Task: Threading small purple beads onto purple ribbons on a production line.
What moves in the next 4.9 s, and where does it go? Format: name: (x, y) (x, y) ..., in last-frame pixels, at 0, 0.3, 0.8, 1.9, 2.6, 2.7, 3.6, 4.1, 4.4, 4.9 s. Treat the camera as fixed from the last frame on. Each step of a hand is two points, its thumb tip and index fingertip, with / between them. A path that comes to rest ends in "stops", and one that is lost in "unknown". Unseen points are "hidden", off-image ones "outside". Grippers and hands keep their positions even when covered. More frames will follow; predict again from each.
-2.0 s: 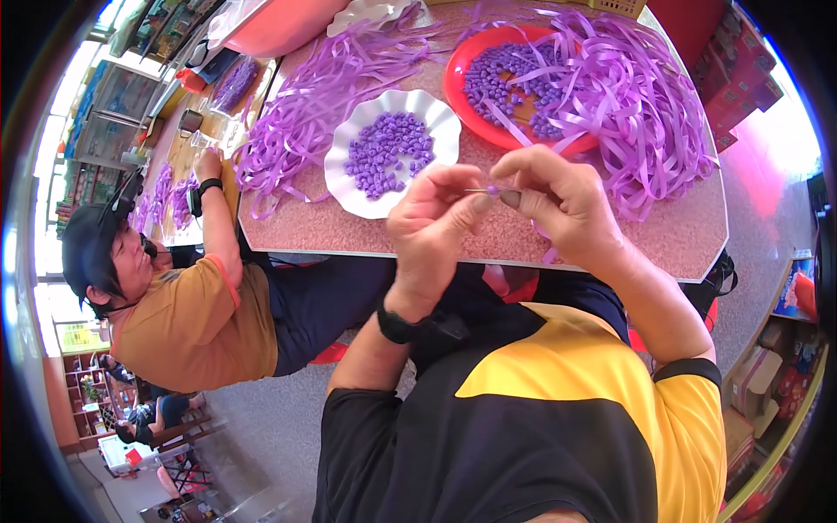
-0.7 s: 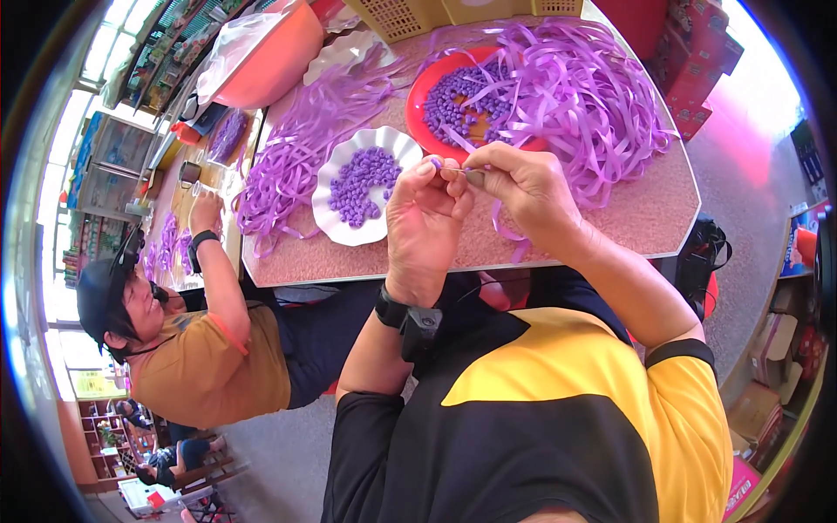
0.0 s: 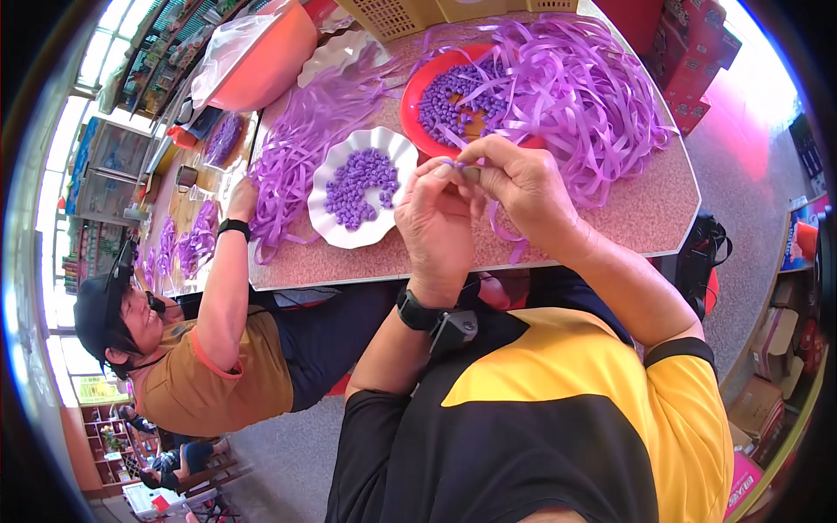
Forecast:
thin metal needle: (468, 165) hidden hidden (517, 178) (501, 190) (502, 191) (510, 203) (536, 194) (549, 184) hidden
purple satin ribbon: (501, 229) (509, 192) (508, 194) (515, 236) (520, 241) (520, 242) (524, 247) (531, 238) (541, 227) (532, 74)
small purple bead: hidden hidden hidden hidden hidden hidden (507, 204) (522, 197) hidden hidden
left hand: (439, 169)/(449, 161) (458, 158)/(462, 162) (480, 161)/(478, 162) (467, 185)/(478, 177) (483, 204)/(490, 194) (486, 202)/(491, 193) (496, 214)/(496, 208) (522, 205)/(521, 195) (521, 198)/(520, 193) (452, 75)/(459, 88)
right hand: (471, 173)/(464, 167) (515, 126)/(500, 115) (517, 149)/(506, 153) (557, 179)/(542, 170) (539, 190)/(519, 176) (541, 193)/(522, 177) (541, 202)/(532, 192) (569, 191)/(563, 183) (594, 177)/(584, 170) (711, 188)/(701, 197)

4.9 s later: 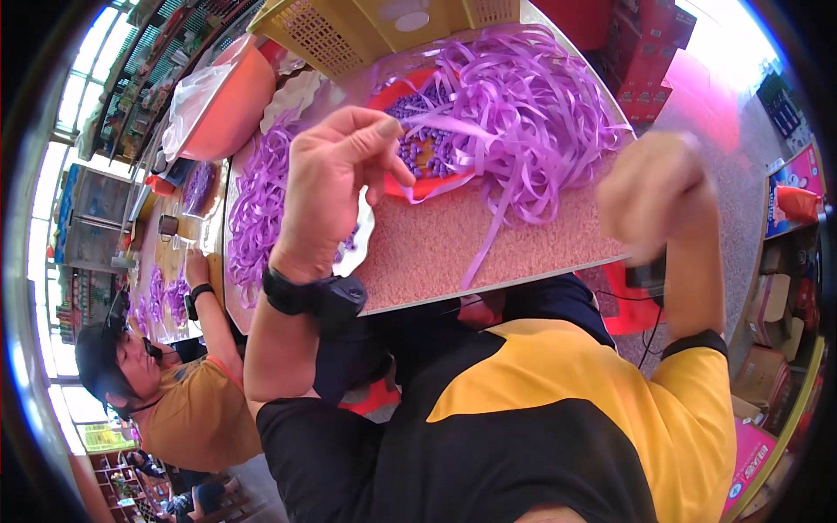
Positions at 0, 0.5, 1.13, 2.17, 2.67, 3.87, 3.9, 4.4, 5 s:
thin metal needle: hidden hidden (466, 113) (465, 126) (460, 128) (441, 166) (440, 166) (441, 175) (444, 184)
purple satin ribbon: (434, 122) (289, 71) hidden hidden hidden hidden hidden hidden hidden
small purple bead: hidden hidden hidden hidden hidden (427, 168) (426, 168) (429, 177) (426, 186)
left hand: (382, 121)/(393, 131) (165, 40)/(178, 41) (412, 150)/(417, 141) (408, 165)/(399, 156) (398, 139)/(397, 142) (412, 170)/(417, 160) (412, 171)/(417, 161) (424, 182)/(421, 172) (434, 192)/(420, 185)
right hand: (654, 187)/(645, 199) (511, 122)/(499, 124) (511, 109)/(498, 102) (501, 128)/(490, 121) (493, 129)/(483, 122) (467, 161)/(456, 158) (467, 162)/(456, 159) (466, 173)/(456, 168) (466, 180)/(457, 173)

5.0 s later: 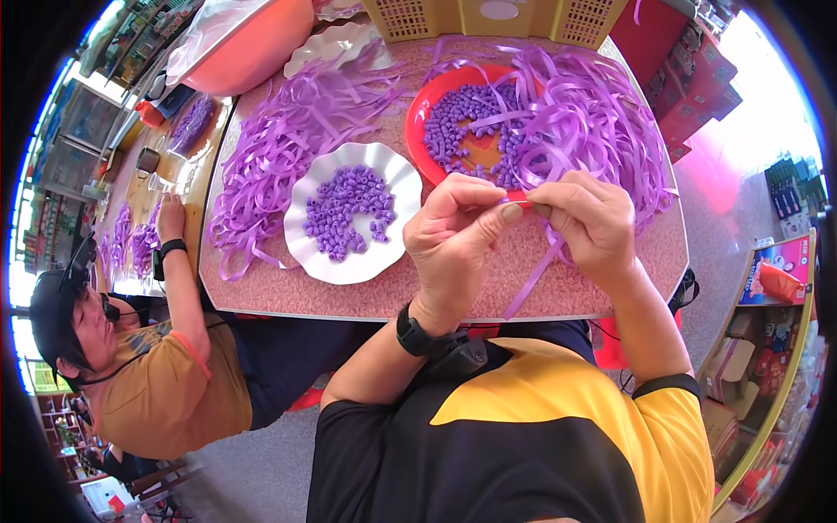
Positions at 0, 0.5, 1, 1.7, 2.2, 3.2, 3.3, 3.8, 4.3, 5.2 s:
thin metal needle: (519, 201) (528, 195) (519, 191) (506, 184) (501, 189) (483, 222) (484, 222) (500, 210) (567, 129) hidden
purple satin ribbon: hidden hidden hidden hidden hidden hidden hidden hidden (503, 107) (536, 204)
small purple bead: hidden hidden hidden hidden (373, 221) (468, 223) (470, 224) (488, 211) hidden hidden
left hand: (512, 209)/(500, 197) (514, 203)/(505, 193) (511, 217)/(506, 203) (359, 230)/(368, 216) (359, 227)/(371, 215) (461, 227)/(463, 211) (462, 226)/(465, 211) (481, 221)/(481, 204) (494, 115)/(492, 108) (530, 221)/(527, 227)
right hand: (543, 204)/(539, 195) (540, 200)/(536, 186) (540, 192)/(528, 173) (539, 198)/(528, 189) (533, 199)/(525, 192) (521, 226)/(507, 213) (519, 227)/(507, 214) (518, 220)/(508, 197) (579, 151)/(567, 153) (537, 162)/(529, 162)

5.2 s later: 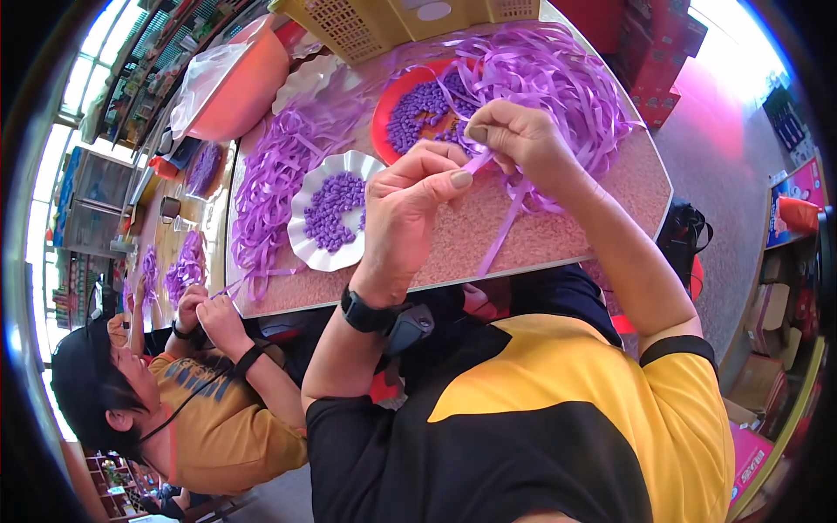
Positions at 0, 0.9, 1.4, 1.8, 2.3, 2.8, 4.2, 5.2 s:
thin metal needle: hidden (454, 128) (463, 138) (466, 146) (470, 144) (469, 140) (475, 123) hidden
purple satin ribbon: (477, 162) (453, 121) (460, 131) (464, 144) (468, 141) (464, 140) (462, 125) (456, 116)
left hand: (463, 175)/(466, 181) (428, 133)/(436, 128) (438, 143)/(446, 136) (449, 151)/(451, 143) (458, 156)/(454, 147) (458, 154)/(450, 149) (443, 133)/(440, 139) (434, 128)/(433, 132)
right hand: (475, 128)/(470, 131) (482, 125)/(475, 121) (485, 139)/(486, 138) (483, 143)/(493, 150) (485, 144)/(498, 159) (485, 141)/(490, 154) (502, 121)/(497, 108) (544, 79)/(534, 74)

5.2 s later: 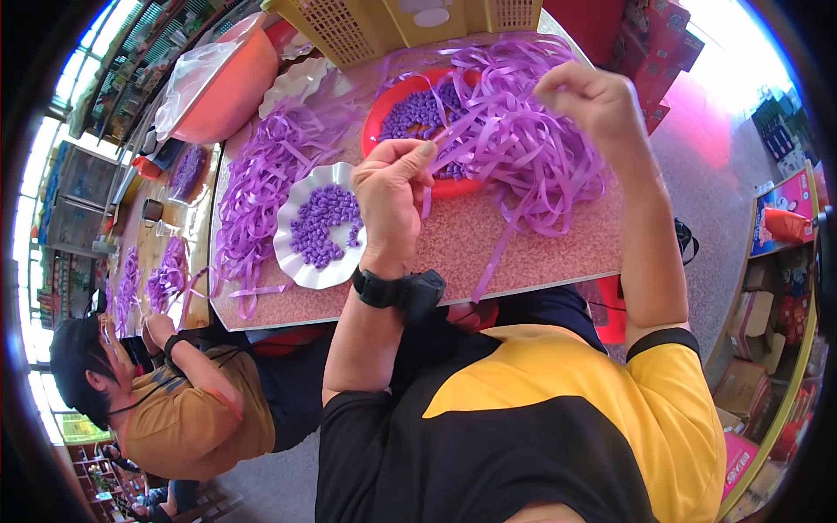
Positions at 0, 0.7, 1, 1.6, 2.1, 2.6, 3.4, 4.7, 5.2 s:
purple satin ribbon: (451, 133) (461, 123) (467, 117) (515, 124) (482, 136) (489, 152) (481, 171) (328, 63) (174, 177)
left hand: (428, 145)/(427, 149) (430, 126)/(433, 132) (440, 161)/(431, 139) (498, 133)/(507, 133) (474, 143)/(482, 145) (467, 140)/(470, 145) (427, 120)/(488, 159) (155, 70)/(169, 64) (149, 135)/(149, 134)
right hand: (544, 99)/(535, 93) (556, 76)/(537, 67) (558, 84)/(534, 64) (567, 112)/(546, 103) (539, 131)/(523, 125) (529, 142)/(517, 131) (495, 145)/(495, 137) (533, 70)/(538, 94) (533, 87)/(540, 107)

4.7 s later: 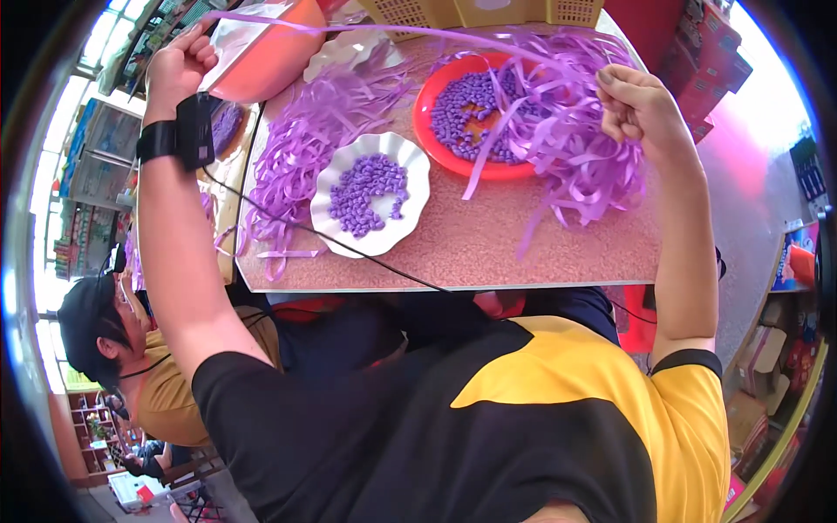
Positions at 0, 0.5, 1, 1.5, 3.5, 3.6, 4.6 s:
thin metal needle: hidden hidden hidden (477, 169) (463, 198) (460, 199) (460, 183)
purple satin ribbon: (392, 29) (211, 130) hidden hidden hidden hidden hidden
left hand: (200, 21)/(217, 16) (188, 87)/(188, 86) (264, 106)/(251, 92) (372, 182)/(374, 173) (442, 207)/(446, 188) (447, 210)/(451, 192) (384, 200)/(384, 189)
right hand: (601, 69)/(603, 94) (599, 86)/(603, 107) (646, 112)/(633, 99) (517, 163)/(511, 157) (500, 193)/(482, 185) (500, 194)/(482, 188) (498, 185)/(487, 184)

